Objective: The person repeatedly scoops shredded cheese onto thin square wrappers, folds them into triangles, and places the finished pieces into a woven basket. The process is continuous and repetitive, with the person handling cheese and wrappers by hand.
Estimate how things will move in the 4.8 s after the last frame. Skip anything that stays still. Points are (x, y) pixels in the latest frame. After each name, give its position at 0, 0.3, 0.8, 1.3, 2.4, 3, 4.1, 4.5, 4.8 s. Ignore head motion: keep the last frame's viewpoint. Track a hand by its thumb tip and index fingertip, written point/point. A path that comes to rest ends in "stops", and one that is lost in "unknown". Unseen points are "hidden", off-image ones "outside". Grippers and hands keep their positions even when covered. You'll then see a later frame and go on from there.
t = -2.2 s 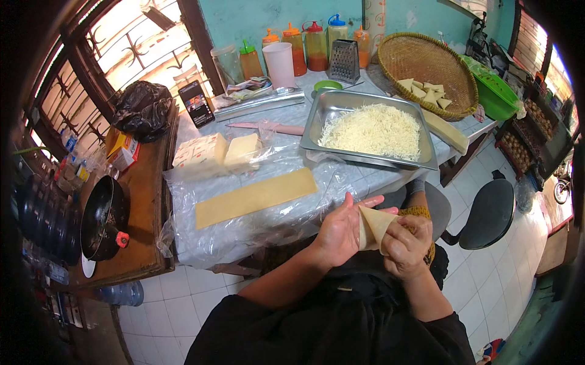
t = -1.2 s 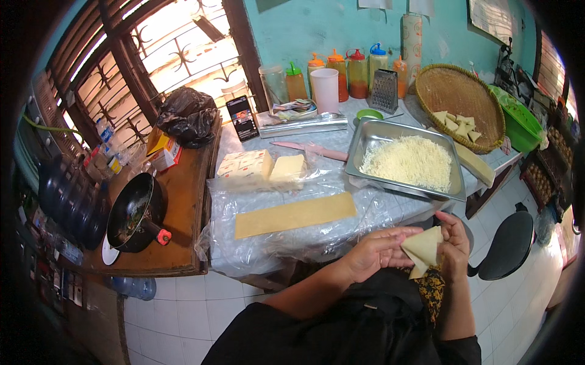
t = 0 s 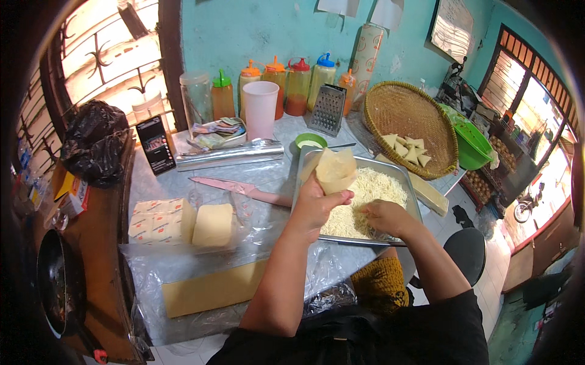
folded pastry wrapper: (334, 171) (333, 170) (342, 172) (348, 176) (353, 179) (353, 179) (348, 191) (352, 176) (354, 179)
left hand: (347, 193)/(340, 167) (346, 188)/(337, 165) (353, 190)/(346, 167) (354, 199)/(348, 169) (356, 202)/(349, 170) (356, 204)/(353, 175) (357, 205)/(352, 174) (360, 194)/(356, 173) (361, 193)/(357, 176)
right hand: (367, 223)/(363, 216) (349, 242)/(340, 240) (371, 236)/(366, 228) (369, 237)/(365, 228) (378, 224)/(372, 216) (393, 210)/(386, 206) (360, 184)/(357, 177) (374, 227)/(369, 221) (380, 236)/(373, 228)

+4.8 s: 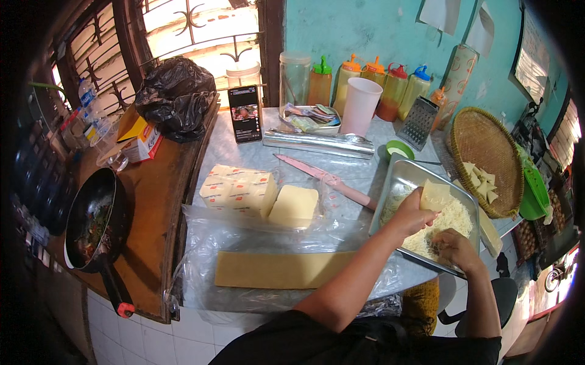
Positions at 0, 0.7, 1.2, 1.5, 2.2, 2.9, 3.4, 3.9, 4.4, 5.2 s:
folded pastry wrapper: (434, 197) (434, 196) (433, 197) (432, 200) (427, 200) (422, 205) (419, 190) (428, 201) (428, 205) (433, 204)
left hand: (437, 213)/(437, 196) (434, 217)/(434, 192) (429, 220)/(430, 190) (429, 222)/(431, 189) (428, 222)/(432, 191) (427, 224)/(430, 199) (426, 197)/(424, 187) (427, 221)/(430, 192) (425, 225)/(432, 198) (435, 210)/(435, 208)
right hand: (439, 260)/(435, 250) (440, 265)/(436, 261) (461, 229)/(455, 227) (464, 194)/(457, 188) (448, 191)/(440, 188) (435, 202)/(428, 183) (429, 254)/(424, 247) (448, 248)/(441, 246) (443, 197)/(438, 193) (451, 195)/(443, 188)

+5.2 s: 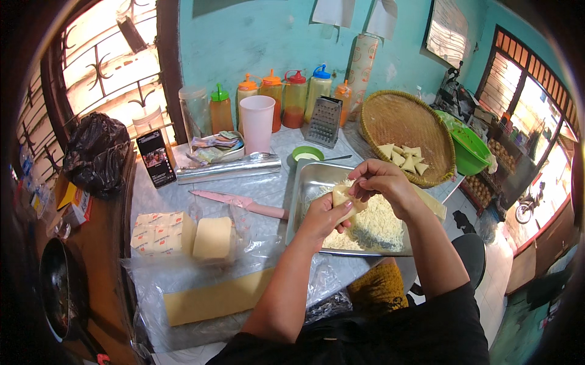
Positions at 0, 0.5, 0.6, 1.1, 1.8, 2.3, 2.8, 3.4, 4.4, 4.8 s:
folded pastry wrapper: (347, 198) (355, 199) (354, 201) (346, 196) (351, 191) (350, 192) (343, 186) (370, 205) (381, 207) (387, 212)
left hand: (351, 203)/(354, 200) (360, 208)/(362, 200) (361, 207)/(363, 199) (356, 197)/(357, 188) (351, 191)/(352, 184) (350, 191)/(354, 187) (343, 187)/(345, 183) (367, 209)/(371, 196) (366, 204)/(373, 203) (359, 199)/(371, 199)
right hand: (362, 184)/(352, 180) (365, 183)/(354, 177) (363, 186)/(351, 180) (361, 186)/(350, 174) (372, 199)/(365, 187) (373, 210)/(370, 199) (368, 233)/(361, 223) (395, 215)/(361, 180) (372, 213)/(375, 184) (370, 214)/(370, 193)

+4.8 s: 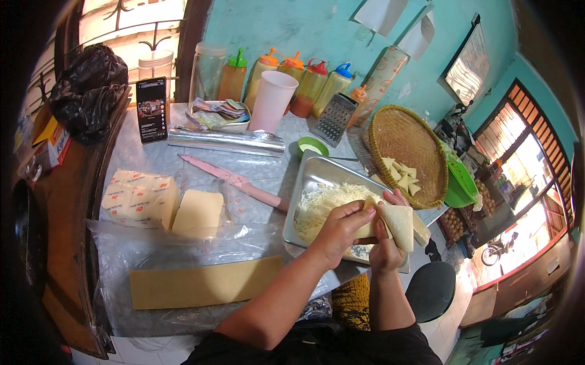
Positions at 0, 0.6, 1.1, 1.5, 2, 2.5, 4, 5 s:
folded pastry wrapper: (393, 224) (385, 224) (389, 225) (396, 223) (368, 232) (373, 221) (356, 223) (375, 201)
left hand: (369, 206)/(379, 208) (349, 191)/(367, 201) (353, 185)/(371, 201) (364, 189)/(374, 204) (382, 215)/(378, 229) (364, 205)/(366, 211) (349, 196)/(353, 198) (369, 205)/(376, 195)
right hand: (376, 223)/(381, 202) (361, 226)/(358, 208) (358, 239)/(361, 211) (382, 224)/(385, 204) (383, 225)/(363, 225) (363, 235)/(358, 225) (352, 236)/(350, 214) (383, 215)/(381, 196)

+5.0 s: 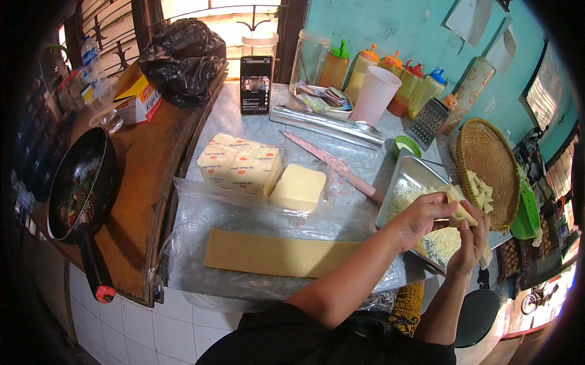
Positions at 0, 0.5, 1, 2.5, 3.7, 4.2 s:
folded pastry wrapper: (459, 208) (454, 214) (456, 216) (447, 217) (438, 236) (460, 224)
left hand: (454, 210)/(460, 203) (455, 219)/(457, 212) (458, 215)/(463, 209) (440, 217)/(446, 206) (440, 205)/(449, 212) (457, 230)/(458, 214)
right hand: (463, 223)/(465, 204) (460, 228)/(484, 205) (441, 229)/(473, 198) (462, 220)/(452, 207) (431, 250)/(450, 217) (458, 237)/(451, 224)

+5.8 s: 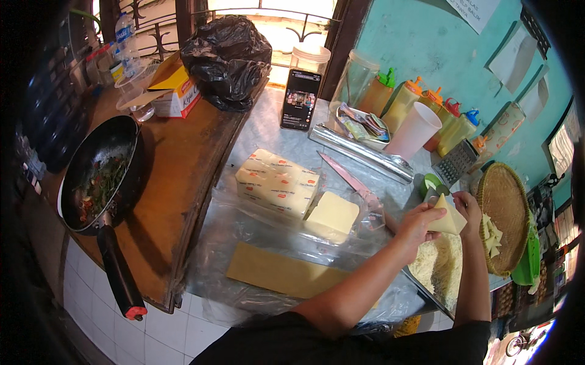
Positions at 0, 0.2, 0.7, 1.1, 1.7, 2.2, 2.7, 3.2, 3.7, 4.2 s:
folded pastry wrapper: (446, 217) (443, 215) (435, 208) (428, 211) (436, 219) (439, 224) (436, 222) (456, 239) (456, 261) (443, 269)
metal spoon: (450, 195) (452, 193) (467, 198) (476, 228) (468, 249) (475, 252) (469, 193) (449, 201) stops
left hand: (441, 210)/(440, 210) (441, 207)/(440, 207) (433, 203)/(433, 199) (427, 205)/(429, 199) (436, 213)/(439, 207) (438, 220)/(441, 213) (435, 215)/(436, 207) (451, 235)/(454, 219) (456, 273)/(462, 251) (448, 264)/(449, 249)
right hand: (458, 198)/(457, 194) (461, 199)/(461, 197) (485, 211)/(478, 206) (492, 253)/(485, 243) (477, 274)/(473, 264) (488, 275)/(483, 264) (477, 204)/(473, 198) (483, 257)/(476, 227) (449, 281)/(467, 263) (439, 283)/(458, 264)

